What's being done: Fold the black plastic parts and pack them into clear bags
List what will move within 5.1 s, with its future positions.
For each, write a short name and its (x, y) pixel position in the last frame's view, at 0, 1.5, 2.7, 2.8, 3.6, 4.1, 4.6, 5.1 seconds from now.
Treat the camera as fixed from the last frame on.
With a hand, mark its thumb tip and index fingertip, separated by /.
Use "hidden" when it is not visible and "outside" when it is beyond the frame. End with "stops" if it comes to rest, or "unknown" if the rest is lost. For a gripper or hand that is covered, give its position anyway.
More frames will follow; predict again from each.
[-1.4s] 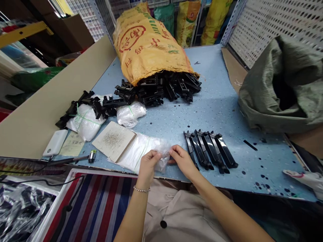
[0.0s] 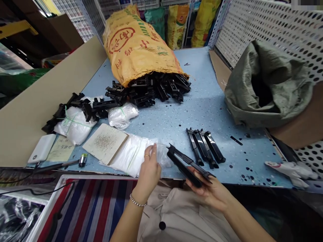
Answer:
black plastic part: (187, 167) (132, 208) hidden hidden hidden hidden hidden hidden
black plastic part: (197, 147) (188, 147) (185, 173) (187, 167) hidden hidden hidden hidden
black plastic part: (213, 148) (213, 148) (213, 148) (213, 148) (208, 148) (183, 152) (169, 159) (167, 157)
clear plastic bag: (164, 156) (133, 209) hidden hidden hidden hidden hidden hidden
left hand: (157, 165)/(159, 145) (136, 200)/(138, 197) (161, 153)/(162, 138) (163, 158)/(165, 140) unknown
right hand: (195, 174)/(187, 172) (197, 153)/(196, 148) (193, 180)/(181, 181) (190, 174)/(182, 177) (214, 153)/(216, 144) (191, 158)/(186, 154) (175, 161)/(171, 161) (173, 162)/(172, 164)

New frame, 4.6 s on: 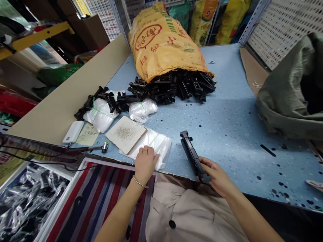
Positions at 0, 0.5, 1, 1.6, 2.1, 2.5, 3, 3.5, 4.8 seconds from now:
black plastic part: (194, 157) (191, 155) (173, 152) (199, 150) (195, 149) (212, 145) (210, 147) (223, 171) hidden
clear plastic bag: (158, 148) (157, 150) (155, 153) (179, 155) (173, 153) (169, 147) (176, 147) (171, 147) hidden
left hand: (153, 153)/(152, 154) (156, 153)/(152, 158) (153, 152)/(147, 149) (178, 151)/(174, 147) (177, 155)/(172, 159) (181, 151)/(175, 153) (188, 153)/(182, 150) (186, 152)/(192, 140) (145, 186)/(143, 189)
right hand: (196, 162)/(190, 160) (193, 162)/(191, 164) (174, 159)/(169, 157) (196, 160)/(192, 158) (190, 159)/(187, 158) (204, 154)/(199, 151) (206, 157)/(201, 155) (222, 176)/(215, 177) (158, 147)/(155, 149)

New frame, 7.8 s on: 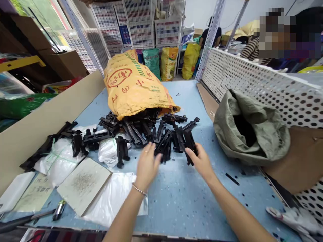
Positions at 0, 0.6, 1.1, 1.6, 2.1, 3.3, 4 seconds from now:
black plastic part: (190, 145) (174, 198) (177, 204) (201, 202) stops
black plastic part: hidden hidden hidden (180, 169) (169, 194) (184, 198) (184, 198)
black plastic part: hidden hidden hidden hidden hidden (166, 184) (159, 188)
left hand: (161, 155)/(156, 144) (174, 184)/(177, 186) (177, 188)/(171, 177) (170, 170)/(170, 161) (173, 177)/(174, 176) (171, 183)/(168, 169) (160, 178)/(160, 176)
right hand: (186, 150)/(187, 146) (178, 175)/(178, 177) (177, 194)/(176, 194) (193, 170)/(185, 171) (179, 180)/(180, 187) (182, 179)/(175, 187) (172, 194)/(176, 202)

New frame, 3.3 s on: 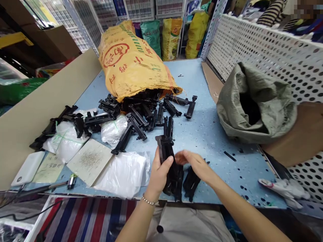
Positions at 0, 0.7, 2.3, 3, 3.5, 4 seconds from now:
black plastic part: (167, 158) (160, 162) (169, 176) (177, 155) stops
black plastic part: (169, 126) (169, 126) (156, 157) (158, 167) (154, 171) (169, 178)
left hand: (171, 157)/(168, 146) (160, 154)/(160, 152) (164, 157)/(150, 145) (163, 168)/(154, 156) (155, 164)/(154, 160) (164, 165)/(162, 157)
right hand: (182, 153)/(175, 161) (172, 167)/(176, 174) (168, 168)/(173, 182) (169, 186)/(172, 195) (184, 181)/(185, 187) (190, 131)/(193, 134)

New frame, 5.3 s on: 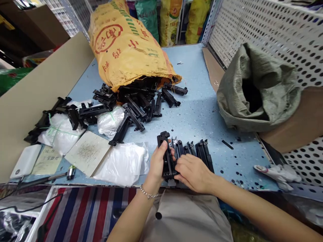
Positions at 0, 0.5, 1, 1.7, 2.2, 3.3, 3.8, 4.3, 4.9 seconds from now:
black plastic part: (205, 156) (205, 151) (198, 152) stops
black plastic part: (167, 159) (158, 159) (166, 167) (174, 164) (159, 156) (141, 152) (143, 176) (129, 174) (123, 212)
clear plastic bag: hidden hidden hidden hidden (134, 160) (126, 165) (132, 162) (128, 170) (126, 212)
left hand: (165, 141)/(170, 141) (153, 144)/(160, 151) (145, 162)/(149, 166) (145, 159)/(147, 159) (140, 162)/(139, 164) (117, 174)/(125, 169) (123, 168)/(125, 153) (138, 205)/(144, 183) (130, 216)/(131, 214)
right hand: (176, 181)/(177, 175) (205, 149)/(205, 142) (178, 163)/(175, 158) (182, 175)/(180, 158) (162, 172)/(159, 166) (143, 161)/(144, 162) (153, 176)/(145, 190) (135, 206)/(131, 185) (148, 179)/(138, 173)

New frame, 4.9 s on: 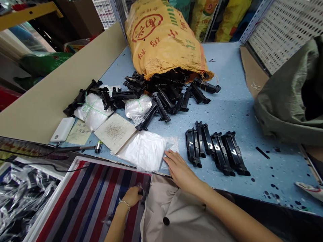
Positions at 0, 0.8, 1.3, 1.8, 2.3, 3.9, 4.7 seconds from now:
black plastic part: (193, 148) (193, 148) (193, 148) (195, 152) (209, 148) (189, 158) hidden
clear plastic bag: (171, 148) (166, 156) (170, 155) (174, 155) (193, 161) (187, 154) hidden
left hand: (144, 199)/(146, 199) (166, 157)/(160, 160) (175, 163)/(172, 159) (159, 157)/(167, 150) (183, 158)/(192, 153) (186, 185)/(206, 175) unknown
right hand: (170, 169)/(161, 161) (169, 152)/(171, 157) (169, 153)/(177, 159) (191, 138)/(186, 140) (212, 155)/(203, 156) (194, 167)/(193, 154) (204, 144)/(207, 136)

